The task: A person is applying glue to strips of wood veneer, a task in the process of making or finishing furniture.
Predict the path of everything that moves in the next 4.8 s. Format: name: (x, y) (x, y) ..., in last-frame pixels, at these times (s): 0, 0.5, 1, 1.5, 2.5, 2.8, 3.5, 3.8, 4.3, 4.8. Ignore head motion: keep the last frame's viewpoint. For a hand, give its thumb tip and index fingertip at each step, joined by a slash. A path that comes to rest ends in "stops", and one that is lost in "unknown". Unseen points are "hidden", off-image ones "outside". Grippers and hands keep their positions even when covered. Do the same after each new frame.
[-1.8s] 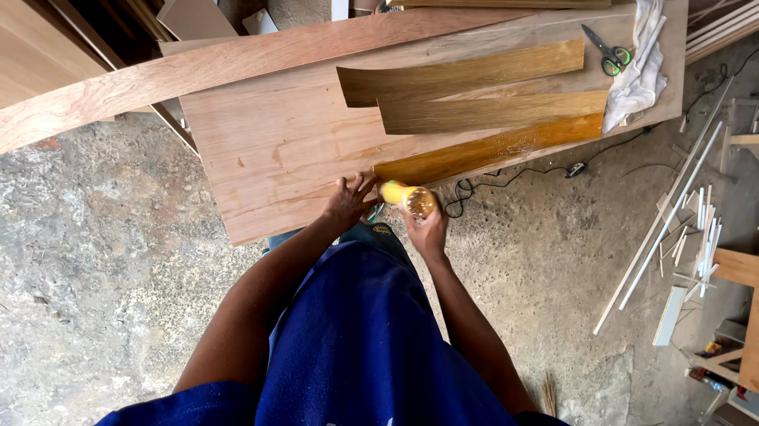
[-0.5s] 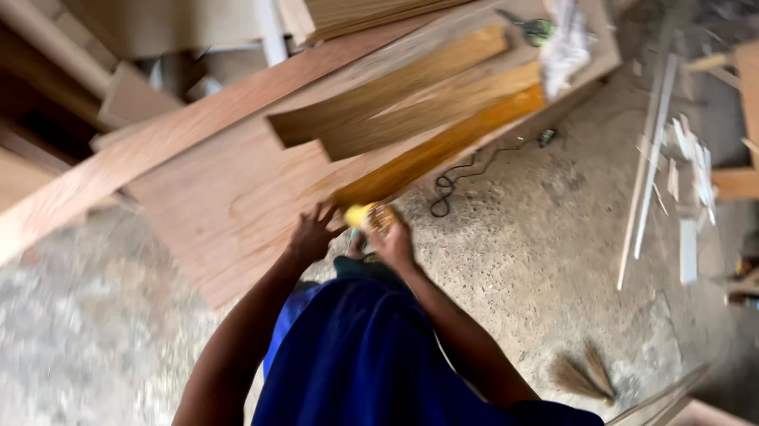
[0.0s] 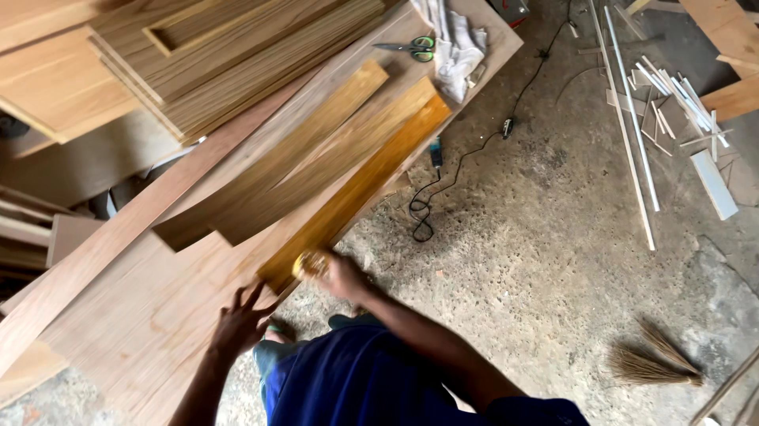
yellow plastic glue bottle: (308, 265) (495, 207) (518, 215) (508, 147) (454, 96) (450, 97) (451, 95) (458, 97) (462, 104) (456, 111)
left hand: (270, 323)/(278, 305) (284, 298)/(281, 293) (351, 184)/(341, 161) (358, 141)/(356, 115) (417, 157)/(402, 123) (410, 153)/(399, 120) stops
right hand: (306, 273)/(304, 247) (506, 206)/(504, 202) (531, 215)/(528, 221) (516, 145)/(519, 150) (450, 104)/(462, 88) (449, 104)/(459, 89) (450, 104)/(460, 86) (459, 109)/(466, 89) (463, 114)/(471, 91) (457, 123)/(464, 103)

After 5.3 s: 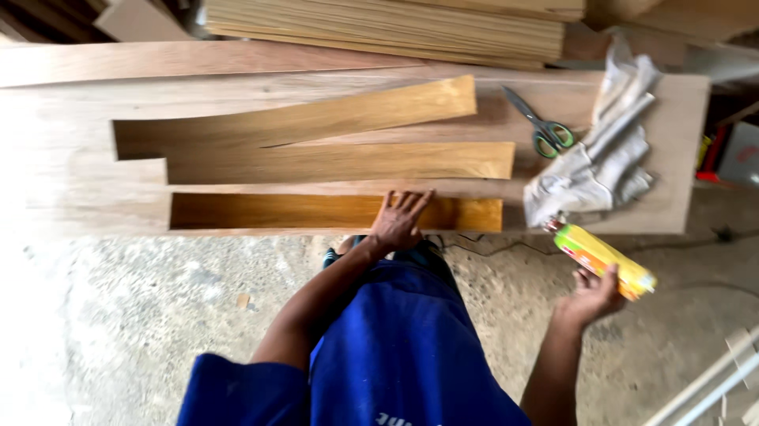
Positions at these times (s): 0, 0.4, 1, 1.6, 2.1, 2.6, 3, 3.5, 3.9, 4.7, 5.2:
yellow plastic glue bottle: (600, 257) (564, 232) (541, 234) (464, 187) (485, 170) (414, 179) (418, 175) (501, 167) (472, 162) (528, 156) (528, 172)
curled wood veneer strip: (296, 123) (296, 123) (318, 106) stops
left hand: (417, 233)/(432, 190) (404, 214)/(414, 178) (327, 127)/(337, 97) (323, 178)/(312, 157) (306, 182)/(267, 157) (305, 177)/(257, 154) stops
right hand: (611, 267)/(620, 270) (579, 236)/(591, 247) (551, 240)/(569, 244) (454, 194)/(481, 182) (472, 177)/(496, 174) (401, 187)/(419, 177) (413, 187)/(420, 178) (486, 174)/(520, 161) (454, 172)/(480, 157) (515, 159)/(548, 151) (519, 180)/(551, 170)

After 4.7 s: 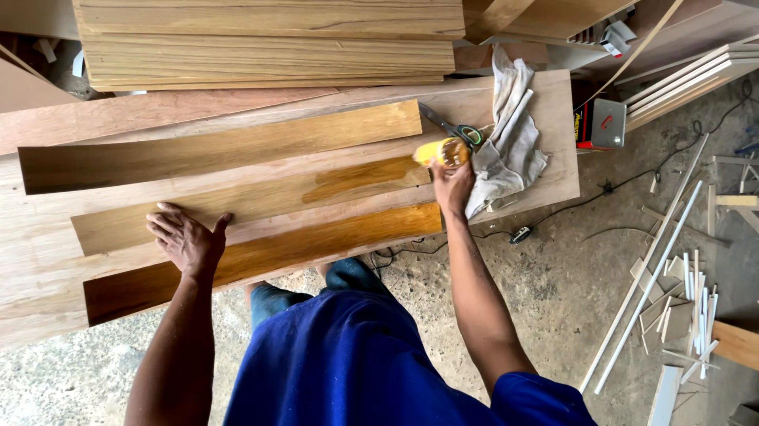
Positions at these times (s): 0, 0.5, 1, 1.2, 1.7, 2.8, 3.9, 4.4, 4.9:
yellow plastic glue bottle: (441, 154) (445, 168) (444, 161) (449, 164) (447, 180) (402, 185) (417, 190) (328, 212) (368, 178)
left hand: (229, 218)/(162, 208) (229, 218)/(163, 209) (230, 217)/(164, 208) (230, 217)/(163, 208) (229, 218)/(162, 208) (228, 220)/(162, 210) (228, 224)/(163, 207) (227, 225)/(161, 206) (199, 236)/(154, 204)
right hand: (431, 159)/(457, 146) (439, 177)/(463, 163) (439, 173)/(465, 160) (441, 174)/(467, 161) (440, 189)/(461, 178) (391, 190)/(414, 174) (409, 200)/(432, 182) (322, 226)/(334, 200) (359, 193)/(382, 173)

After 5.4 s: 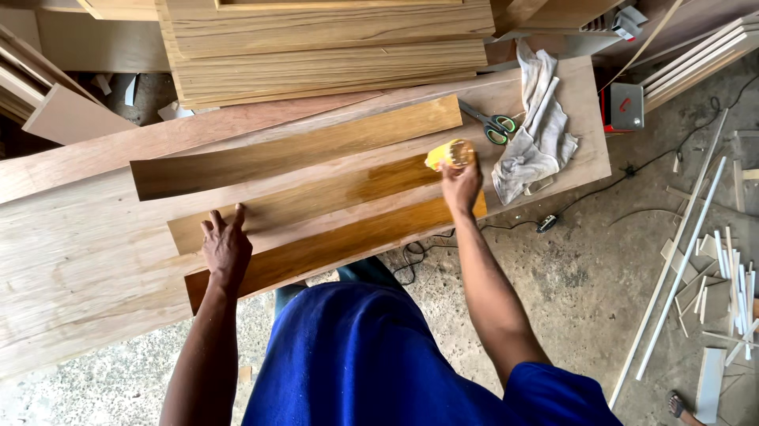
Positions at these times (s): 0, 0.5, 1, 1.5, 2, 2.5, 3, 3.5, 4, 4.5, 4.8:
yellow plastic glue bottle: (449, 155) (434, 153) (360, 186) (300, 222) (324, 193) (372, 174) (337, 192) (255, 228) (337, 198) (393, 189) (305, 229)
left hand: (243, 235)/(239, 209) (243, 232)/(238, 209) (244, 238)/(239, 208) (243, 240)/(241, 212) (236, 245)/(229, 217) (236, 250)/(229, 219) (235, 250)/(229, 219) (236, 250)/(229, 218) (232, 248)/(225, 218) (237, 249)/(226, 222) (239, 250)/(226, 223)
right hand: (442, 163)/(462, 153) (424, 159)/(449, 145) (355, 195)/(363, 176) (302, 236)/(304, 212) (317, 202)/(329, 187) (364, 184)/(386, 169) (328, 203)/(343, 185) (254, 244)/(265, 216) (330, 210)/(346, 189) (388, 200)/(409, 187) (303, 238)/(311, 219)

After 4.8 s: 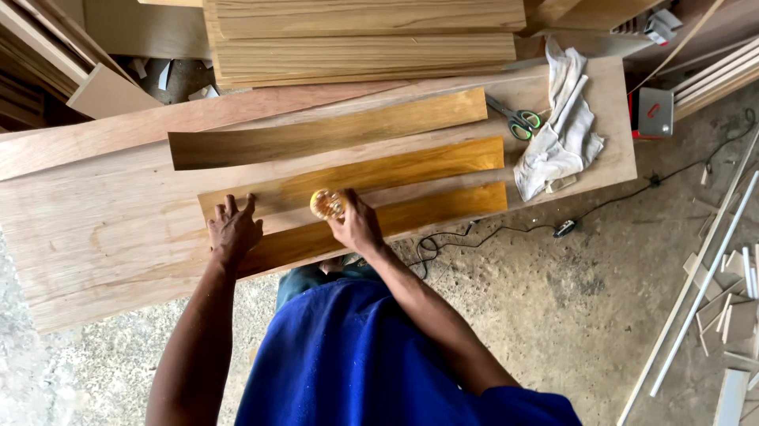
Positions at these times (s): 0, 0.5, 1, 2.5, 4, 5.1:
yellow plastic glue bottle: (327, 205) (358, 198) (400, 175) (262, 195) (208, 208) (198, 189)
left hand: (262, 224)/(252, 197) (261, 223)/(252, 197) (249, 218)/(245, 206) (198, 243)/(214, 213) (199, 254)/(202, 219) (197, 254)/(199, 220)
right hand: (325, 214)/(334, 195) (351, 208)/(364, 188) (395, 186)/(411, 168) (252, 206)/(273, 183) (202, 221)/(219, 196) (188, 202)/(209, 180)

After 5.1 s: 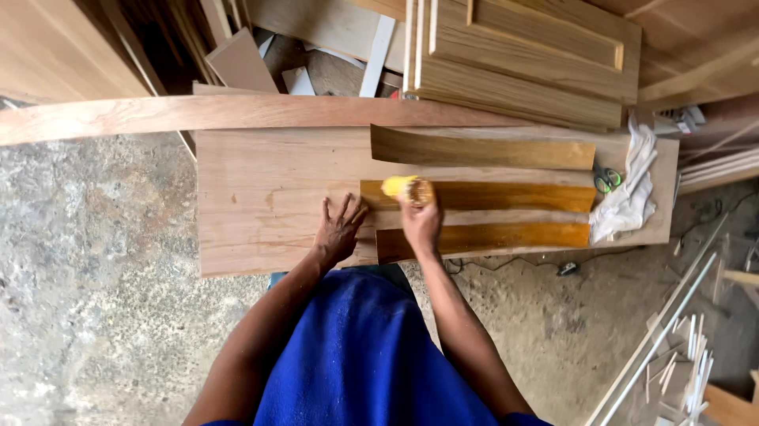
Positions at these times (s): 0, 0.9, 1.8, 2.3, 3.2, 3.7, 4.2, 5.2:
yellow plastic glue bottle: (407, 189) (416, 198) (384, 200) (412, 206) (396, 211) (386, 213) (397, 206) (410, 214)
left hand: (355, 240)/(366, 211) (353, 240)/(365, 212) (343, 233)/(359, 216) (343, 232)/(360, 217) (344, 229)/(359, 219) stops
right hand: (394, 198)/(419, 184) (408, 208)/(436, 196) (380, 212)/(400, 195) (400, 217)/(425, 203) (387, 220)/(407, 205) (376, 223)/(396, 206) (388, 216)/(409, 200) (399, 222)/(422, 208)

